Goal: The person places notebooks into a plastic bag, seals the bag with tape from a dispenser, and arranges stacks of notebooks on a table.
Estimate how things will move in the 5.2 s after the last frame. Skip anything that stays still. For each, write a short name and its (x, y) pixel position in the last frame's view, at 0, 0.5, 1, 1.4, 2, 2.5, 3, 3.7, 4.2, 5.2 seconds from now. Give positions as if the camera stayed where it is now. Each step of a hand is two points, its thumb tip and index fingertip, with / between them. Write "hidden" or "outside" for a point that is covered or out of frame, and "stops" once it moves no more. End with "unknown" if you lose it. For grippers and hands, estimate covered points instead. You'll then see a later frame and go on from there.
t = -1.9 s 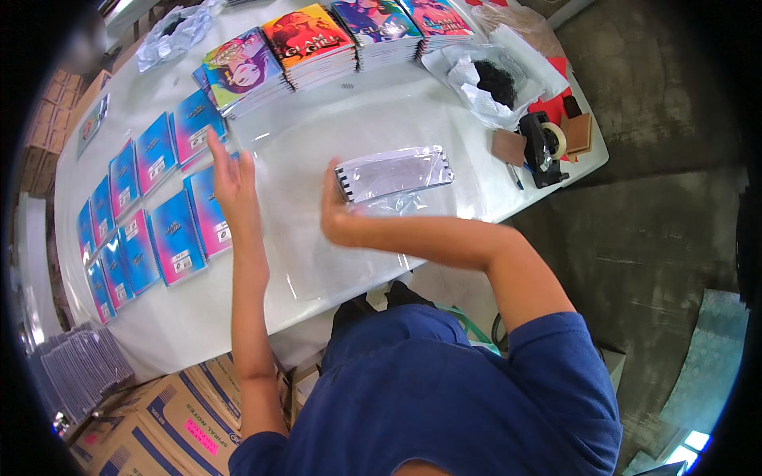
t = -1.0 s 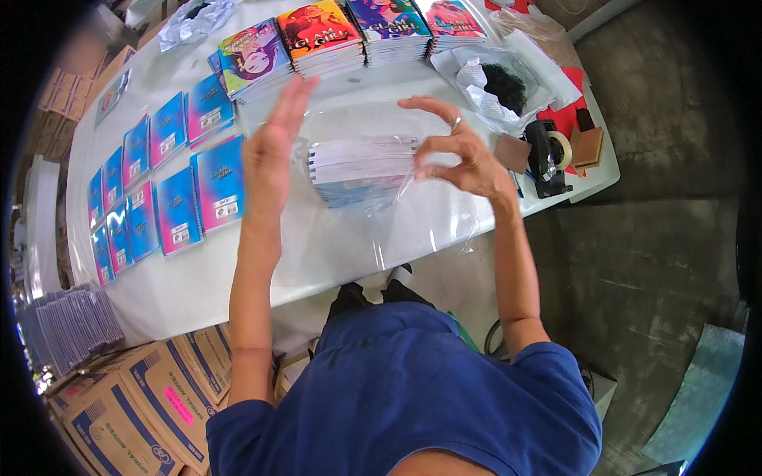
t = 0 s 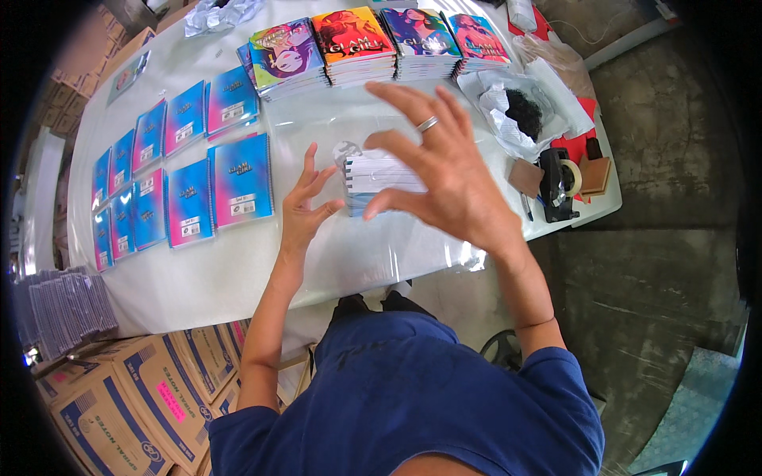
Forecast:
stack of spiral notebooks with purple cover: (383, 181) (383, 181) (396, 179) (393, 181) (397, 178) (396, 180) (395, 185) (406, 179) (397, 180) (399, 180)
clear plastic bag: (383, 178) (392, 174) (401, 171) (396, 173) (399, 173) (398, 170) (397, 181) stops
piece of clear tape: hidden hidden hidden hidden hidden hidden hidden hidden (576, 208) (402, 227)
left hand: (346, 207)/(335, 168) (353, 208)/(362, 174) (364, 207)/(374, 172) (360, 206)/(374, 170) (372, 189)/(383, 168) (378, 173)/(383, 155) (367, 198)/(397, 164) (383, 204)/(400, 154) (375, 193)/(390, 142) (380, 194)/(387, 134)
right hand: (376, 185)/(384, 148) (419, 153)/(407, 123) (466, 196)/(472, 158) (424, 215)/(429, 173) (420, 189)/(426, 181) (419, 176)/(415, 156) (427, 177)/(410, 163) (391, 203)/(384, 209) (577, 209)/(579, 209) (409, 221)/(407, 231)

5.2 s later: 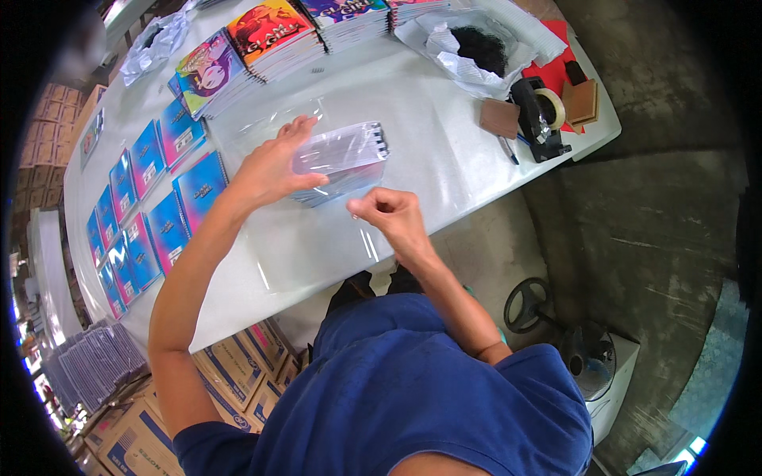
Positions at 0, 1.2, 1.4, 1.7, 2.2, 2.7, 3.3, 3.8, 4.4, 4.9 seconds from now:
stack of spiral notebooks with purple cover: (339, 161) (185, 258) (100, 330) (66, 405) (75, 402) stops
clear plastic bag: (339, 161) (185, 258) (100, 330) (66, 405) (75, 402) stops
blue and pink spiral notebook: (112, 290) (112, 290) (112, 290) (112, 290) (112, 290) (116, 295) (166, 336) (169, 344) stops
blue and pink spiral notebook: (124, 270) (124, 270) (124, 270) (124, 270) (124, 270) (124, 270) (124, 277) (113, 291) (154, 350) (127, 351)
blue and pink spiral notebook: (142, 252) (142, 252) (142, 252) (142, 252) (142, 252) (142, 252) (142, 252) (148, 256) (141, 326) (108, 348)
blue and pink spiral notebook: (169, 232) (169, 232) (169, 232) (169, 232) (169, 232) (169, 232) (169, 232) (169, 232) (169, 232) (154, 274)
left hand: (321, 182)/(313, 118) (191, 340)/(191, 320) (210, 377)/(210, 366) (206, 407)/(203, 400) (200, 389)/(196, 382) (168, 374)/(154, 366) (135, 253)/(124, 255) (135, 290)/(115, 278) (186, 354)/(172, 340) (161, 304)/(175, 287)
right hand: (357, 202)/(361, 213) (203, 233)/(201, 232) (103, 308)/(106, 303) (58, 395)/(60, 386) (72, 399)/(79, 385) (137, 305)/(131, 303) (189, 314)/(188, 317) (158, 252)/(138, 260) (151, 290)/(147, 279) (165, 270)/(151, 276)

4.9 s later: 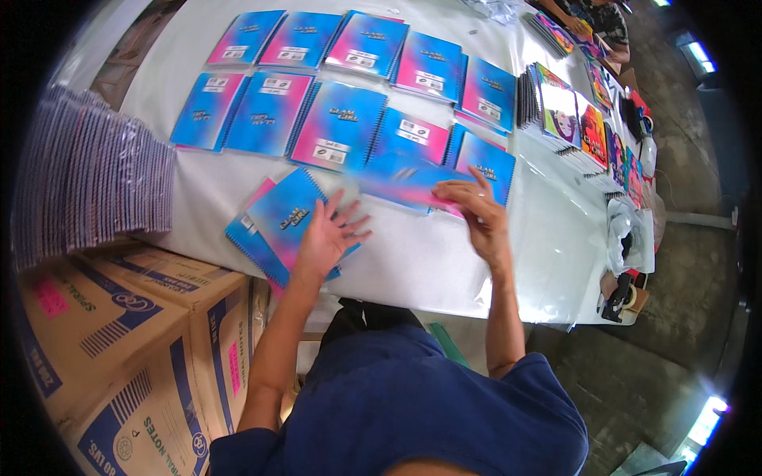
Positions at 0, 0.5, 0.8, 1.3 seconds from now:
blue and pink spiral notebook: (411, 184) (355, 244) (296, 245) (297, 240)
left hand: (323, 202)/(347, 198) (321, 270)/(314, 221) (277, 267)/(269, 234) (278, 262)/(279, 235)
right hand: (451, 205)/(437, 194) (488, 193)/(511, 184) (499, 190)/(516, 190) (486, 193)/(510, 183)

